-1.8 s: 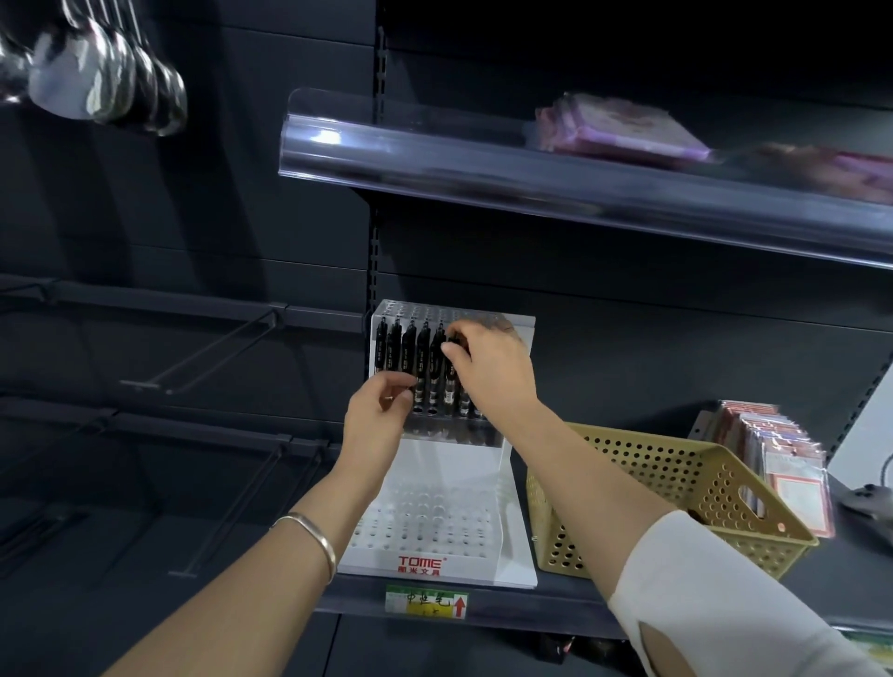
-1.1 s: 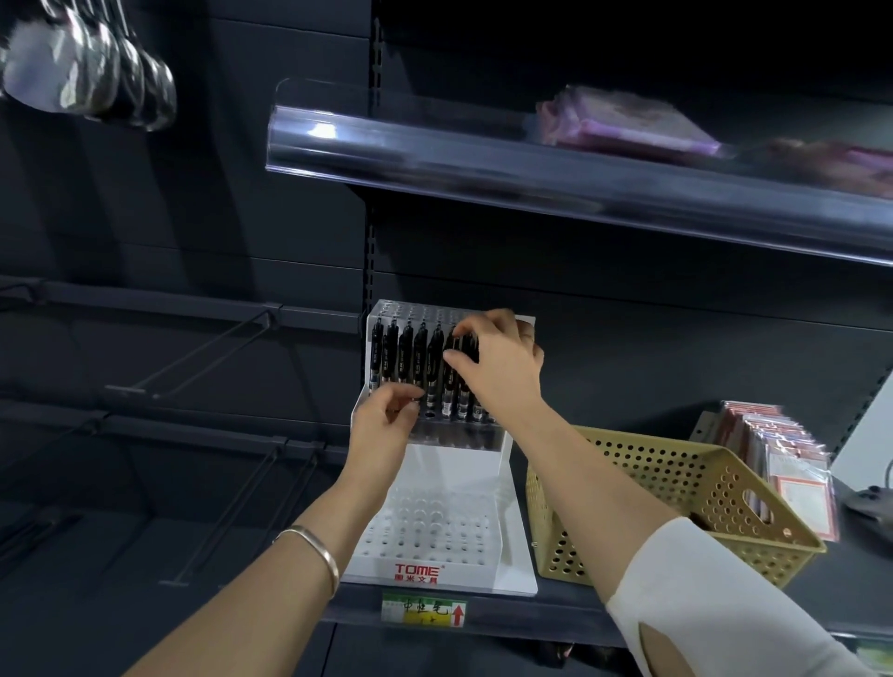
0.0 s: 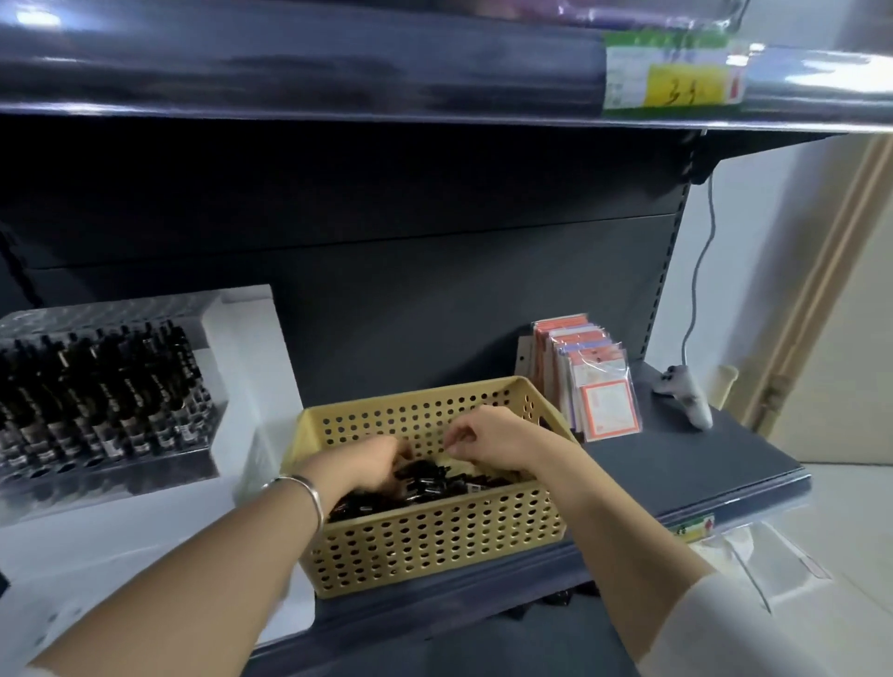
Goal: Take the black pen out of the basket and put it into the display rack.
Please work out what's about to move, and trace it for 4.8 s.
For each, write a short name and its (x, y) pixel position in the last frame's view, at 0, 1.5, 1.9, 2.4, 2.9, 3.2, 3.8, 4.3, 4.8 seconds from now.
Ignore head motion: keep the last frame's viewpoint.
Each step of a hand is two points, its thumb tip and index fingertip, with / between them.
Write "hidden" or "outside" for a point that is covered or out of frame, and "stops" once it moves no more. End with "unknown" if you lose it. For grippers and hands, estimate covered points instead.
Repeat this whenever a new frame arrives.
bunch of black pens: (414, 475) (441, 377) (390, 323) (233, 300) (228, 337) (153, 383) outside outside outside
black pen: hidden (468, 390) (454, 377) (346, 411) (305, 376) (228, 451) (43, 398) (3, 413) (46, 407)
left hand: (403, 491)/(414, 456) (443, 398)/(436, 386) (402, 343)/(398, 350) (287, 316)/(271, 313) (273, 363)/(271, 377) (199, 399)/(197, 419) outside outside outside
right hand: (446, 447)/(440, 443) (478, 379)/(483, 382) (454, 358)/(448, 357) (321, 418)/(337, 425) (291, 375)/(294, 387) (205, 441)/(212, 451) (25, 353)/(58, 356) outside/(18, 363) (1, 360)/(44, 353)

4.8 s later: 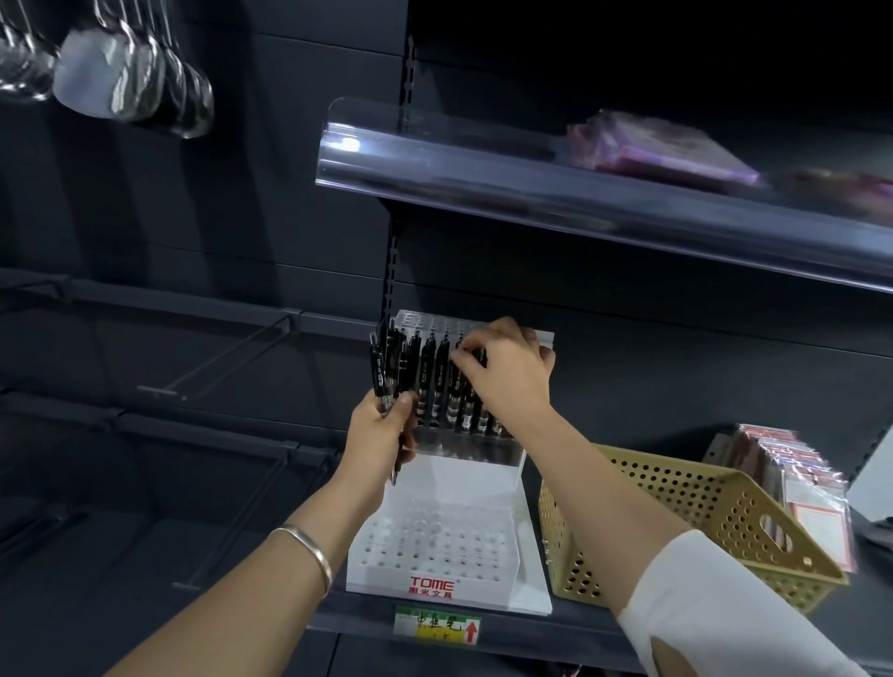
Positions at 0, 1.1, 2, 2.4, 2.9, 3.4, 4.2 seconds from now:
bunch of black pens: (386, 382) (414, 390) (373, 386) (386, 391) (385, 394) (409, 419) hidden
black pen: hidden hidden hidden hidden hidden (429, 387) (442, 368)
left hand: (409, 391)/(411, 400) (434, 398)/(437, 410) (389, 397)/(400, 407) (403, 404)/(412, 414) (406, 406)/(417, 420) (440, 403)/(452, 432) (393, 402)/(409, 415)
right hand: (452, 347)/(459, 347) (455, 347)/(452, 338) (436, 342)/(440, 345) (446, 343)/(450, 343) (442, 350)/(449, 350) (429, 361)/(428, 355) (447, 327)/(451, 318)

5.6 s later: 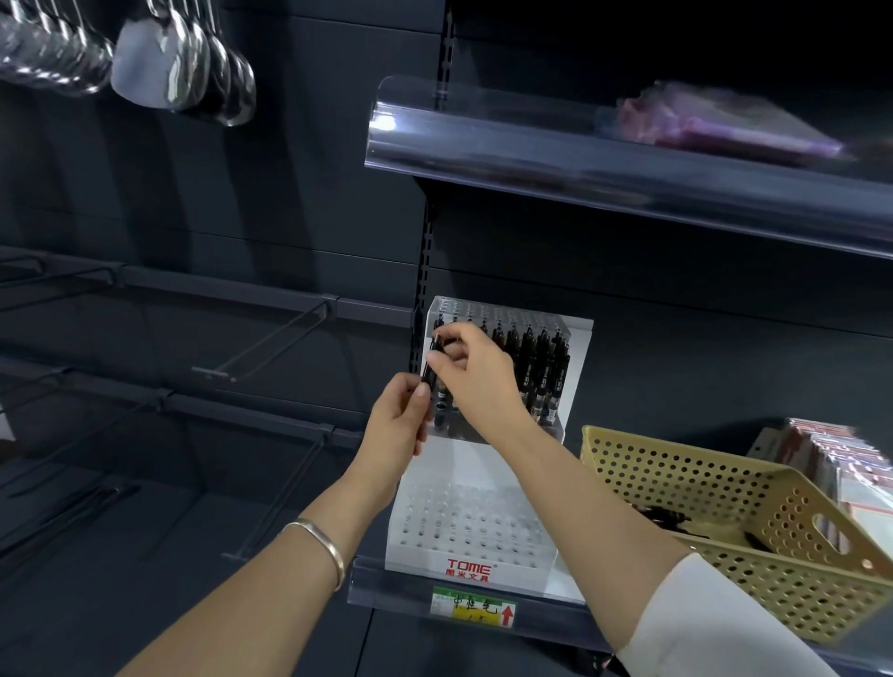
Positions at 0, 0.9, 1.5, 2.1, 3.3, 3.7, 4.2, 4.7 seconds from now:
black pen: (430, 371) (452, 350) (447, 364) hidden hidden hidden hidden hidden
bunch of black pens: hidden hidden hidden hidden (662, 515) (677, 508) (690, 527) (698, 487)
left hand: (425, 381)/(436, 395) (397, 388)/(420, 391) (398, 396)/(417, 396) (473, 410)/(494, 408) (671, 507)/(673, 493) (683, 514)/(677, 477) (715, 540)/(669, 498) (718, 499)/(695, 470)
right hand: (428, 349)/(429, 331) (454, 302)/(458, 298) (451, 324)/(457, 324) (514, 372)/(509, 362) (708, 496)/(693, 487) (735, 523)/(714, 507) (746, 521)/(726, 502) (762, 506)/(738, 492)

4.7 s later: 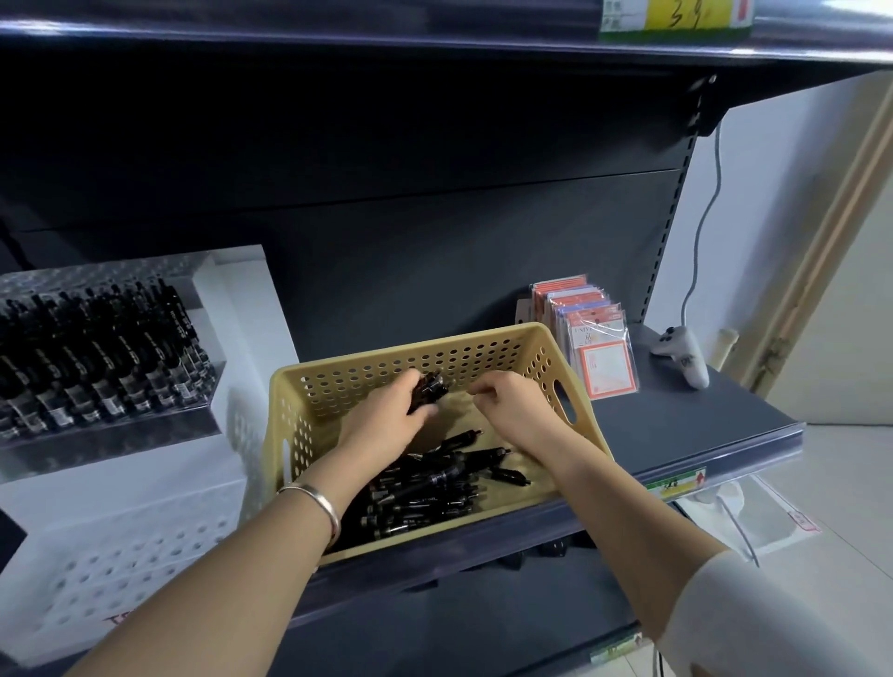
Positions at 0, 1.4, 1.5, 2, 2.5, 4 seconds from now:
bunch of black pens: (421, 395) (393, 340) (380, 335) (185, 454) outside outside
black pen: hidden (443, 349) (428, 339) (255, 364) outside outside
left hand: (437, 401)/(421, 377) (409, 337)/(406, 332) (398, 334)/(394, 319) (253, 408)/(241, 404) outside outside
right hand: (481, 390)/(468, 382) (459, 323)/(456, 309) (447, 311)/(443, 298) (255, 323)/(254, 327) outside outside

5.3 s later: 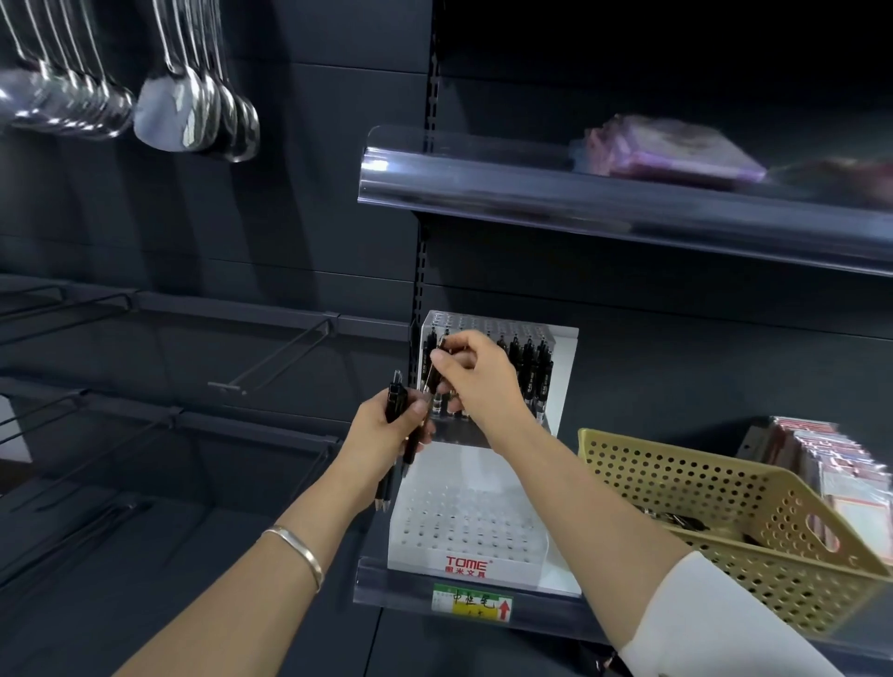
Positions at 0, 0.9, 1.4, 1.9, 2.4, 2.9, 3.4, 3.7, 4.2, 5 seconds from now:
bunch of black pens: (398, 430) (370, 422) (384, 403) (402, 392) (430, 409) hidden hidden hidden hidden hidden
black pen: hidden hidden hidden hidden hidden (553, 397) (603, 433) (593, 441) (561, 461) (537, 473)
black pen: hidden hidden hidden hidden hidden (498, 442) (545, 474) (543, 465) (522, 476) (506, 482)
left hand: (423, 399)/(430, 403) (390, 395)/(394, 399) (403, 392)/(410, 388) (422, 382)/(420, 387) (452, 400)/(451, 419) (534, 422)/(538, 431) (581, 457)/(591, 468) (574, 457)/(582, 462) (551, 450)/(561, 455) (522, 472)/(543, 476)
right hand: (434, 351)/(438, 344) (426, 337)/(437, 330) (416, 350)/(435, 339) (425, 347)/(435, 339) (440, 376)/(436, 371) (567, 368)/(560, 369) (600, 428)/(600, 434) (601, 427)/(594, 428) (569, 444)/(569, 445) (529, 454)/(556, 478)

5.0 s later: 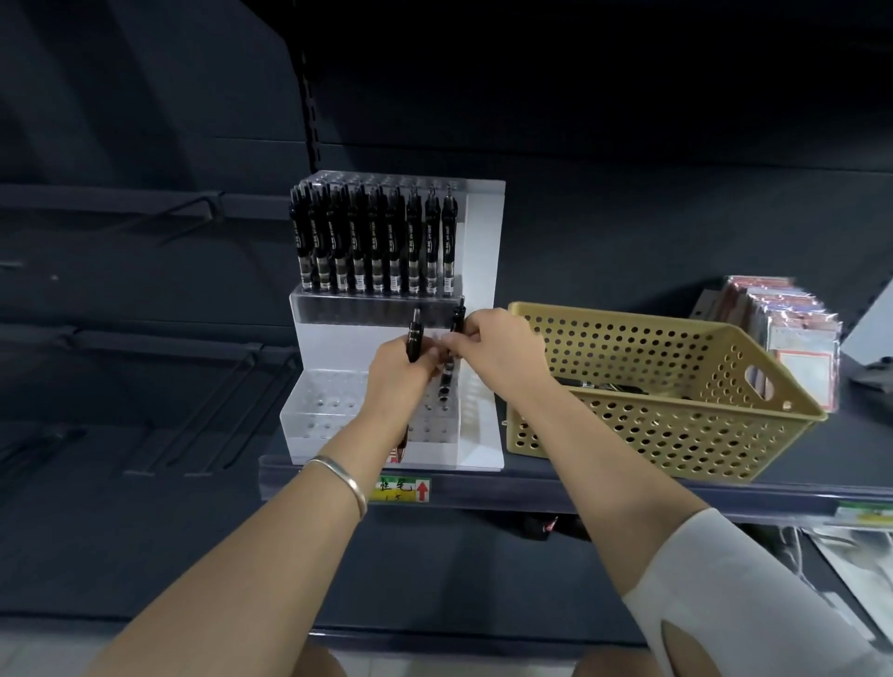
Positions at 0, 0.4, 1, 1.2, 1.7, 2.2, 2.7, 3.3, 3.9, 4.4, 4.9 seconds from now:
black pen: (451, 349) (445, 349) (443, 350) (446, 353) (444, 351) (442, 372) stops
black pen: (412, 360) (414, 363) (408, 356) (414, 353) (403, 358) (421, 357) (433, 320) (431, 323) (430, 352) stops
left hand: (432, 349)/(451, 350) (443, 354)/(448, 355) (430, 347)/(438, 350) (438, 344)/(444, 347) (427, 338)/(437, 349) (450, 345)/(454, 343) (438, 335)/(451, 329) (424, 324)/(441, 297) (421, 344)/(419, 343) (420, 347)/(424, 336) (415, 350)/(419, 343)
right hand: (438, 328)/(469, 352) (439, 331)/(464, 354) (435, 322)/(451, 330) (440, 318)/(457, 333) (434, 321)/(453, 326) (423, 310)/(425, 318) (437, 288)/(432, 284) (441, 266)/(437, 266) (430, 292)/(439, 297) (422, 300)/(436, 310) (422, 311)/(429, 309)

